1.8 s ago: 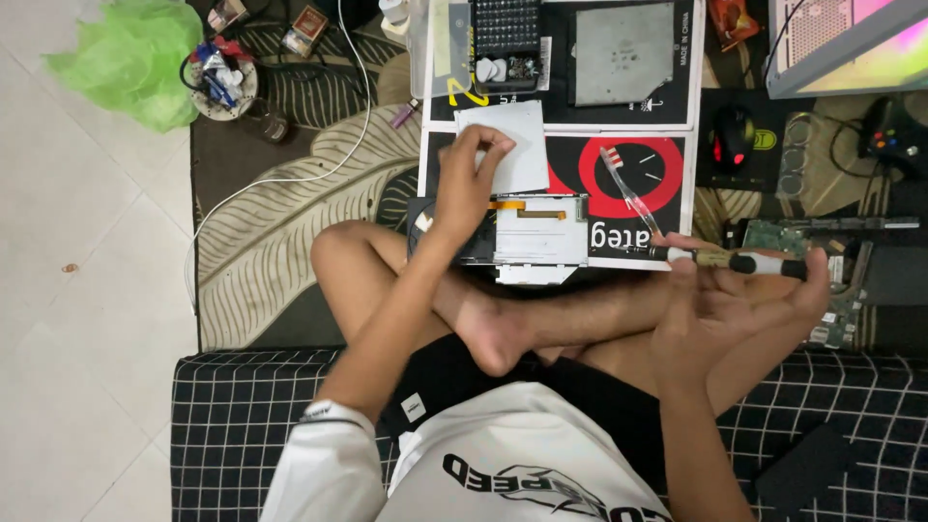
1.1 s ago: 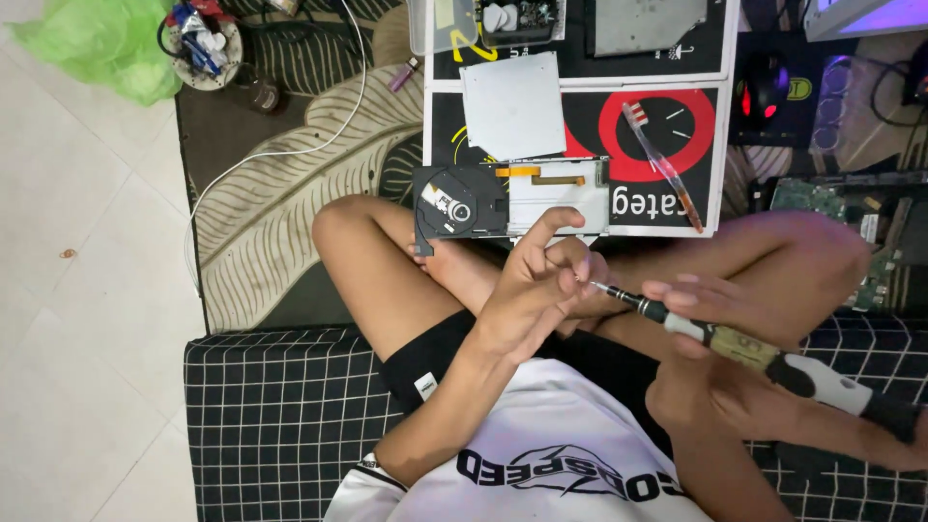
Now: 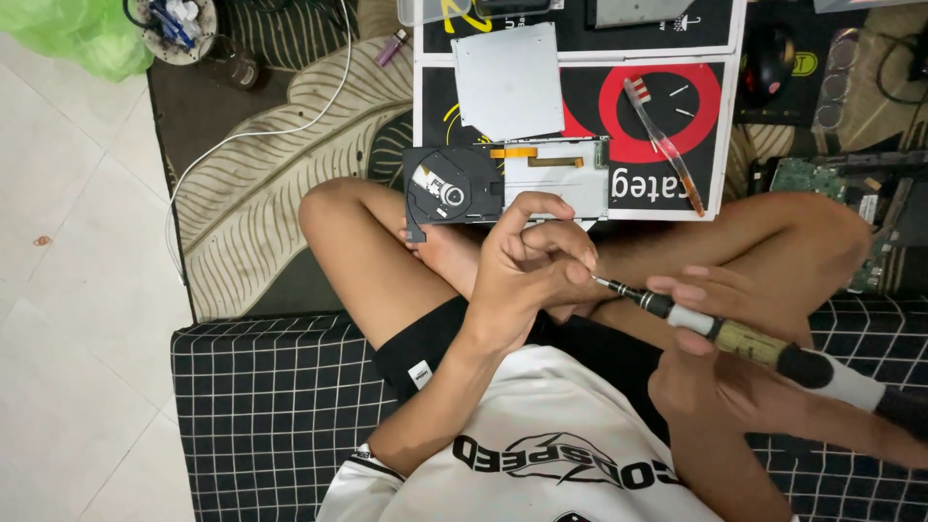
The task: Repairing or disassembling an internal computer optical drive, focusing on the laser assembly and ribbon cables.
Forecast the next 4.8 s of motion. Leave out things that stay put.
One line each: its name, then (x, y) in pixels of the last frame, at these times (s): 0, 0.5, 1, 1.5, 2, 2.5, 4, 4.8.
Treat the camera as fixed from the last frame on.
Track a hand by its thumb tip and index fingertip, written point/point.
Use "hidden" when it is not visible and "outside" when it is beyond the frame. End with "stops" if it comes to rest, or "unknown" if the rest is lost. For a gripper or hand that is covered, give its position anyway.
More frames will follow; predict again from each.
black and white precision screwdriver with yellowish band: (750, 344) (747, 338) (752, 359) (731, 356) (760, 324) (681, 124) (648, 146) (631, 140)
left hand: (589, 275)/(569, 213) (590, 276)/(564, 220) (574, 267)/(577, 200) (582, 267)/(578, 208) (579, 247)/(590, 186) (598, 161)/(586, 126) (592, 155)/(586, 124) (591, 156)/(585, 126)
right hand: (687, 333)/(696, 302) (675, 320)/(702, 292) (689, 344)/(717, 307) (663, 329)/(676, 298) (691, 309)/(773, 328) (662, 142)/(749, 96) (638, 158)/(691, 118) (619, 156)/(652, 113)

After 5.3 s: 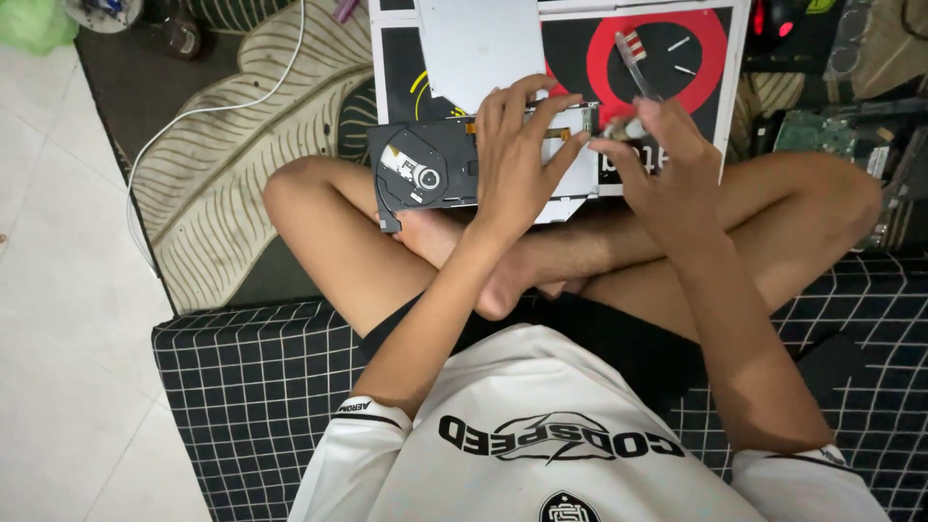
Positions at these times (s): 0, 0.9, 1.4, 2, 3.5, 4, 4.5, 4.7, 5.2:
black and white precision screwdriver with yellowish band: (626, 129) (632, 121) (624, 116) (621, 120) (657, 114) (642, 119) (644, 117) stops
right hand: (599, 142)/(638, 109) (597, 137)/(650, 94) (605, 133)/(644, 88) (609, 134)/(641, 93) (634, 125)/(719, 85) (615, 129)/(680, 93) (619, 127)/(690, 92) (622, 126)/(692, 94) (620, 130)/(684, 103)

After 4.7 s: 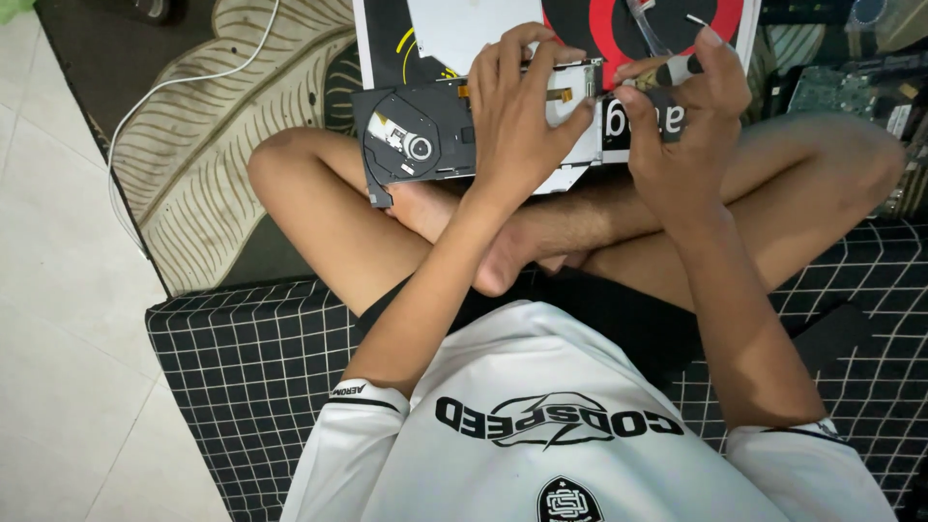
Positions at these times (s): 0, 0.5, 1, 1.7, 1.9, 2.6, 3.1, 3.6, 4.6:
black and white precision screwdriver with yellowish band: (657, 77) (657, 80) (653, 79) (648, 74) (648, 75) (660, 67) (663, 67) (687, 36) (685, 21)
right hand: (628, 86)/(707, 43) (625, 90)/(698, 55) (629, 89)/(706, 58) (619, 86)/(712, 38) (609, 91)/(708, 43) (631, 84)/(726, 17) (634, 77)/(685, 36) (653, 42)/outside (655, 23)/outside

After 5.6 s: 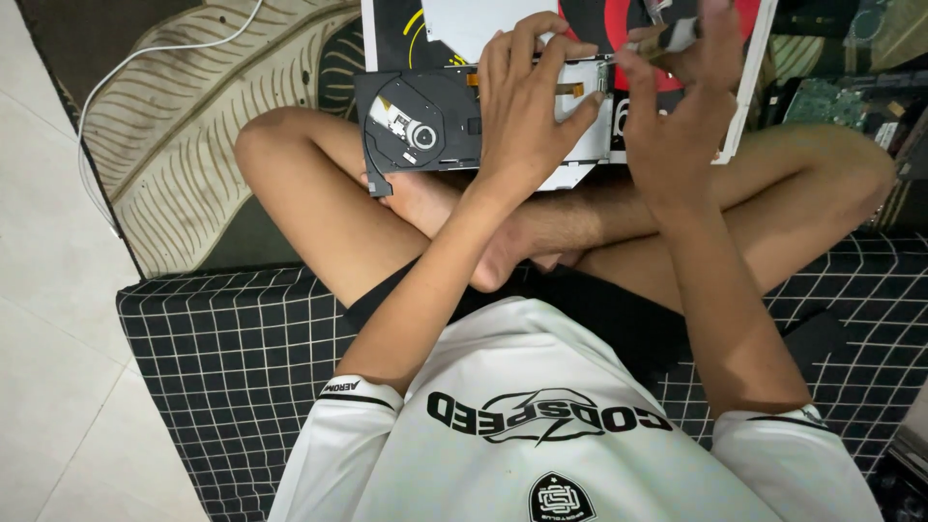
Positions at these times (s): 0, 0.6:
black and white precision screwdriver with yellowish band: (664, 41) (632, 42)
right hand: (631, 56)/(713, 4) (620, 65)/(643, 16)

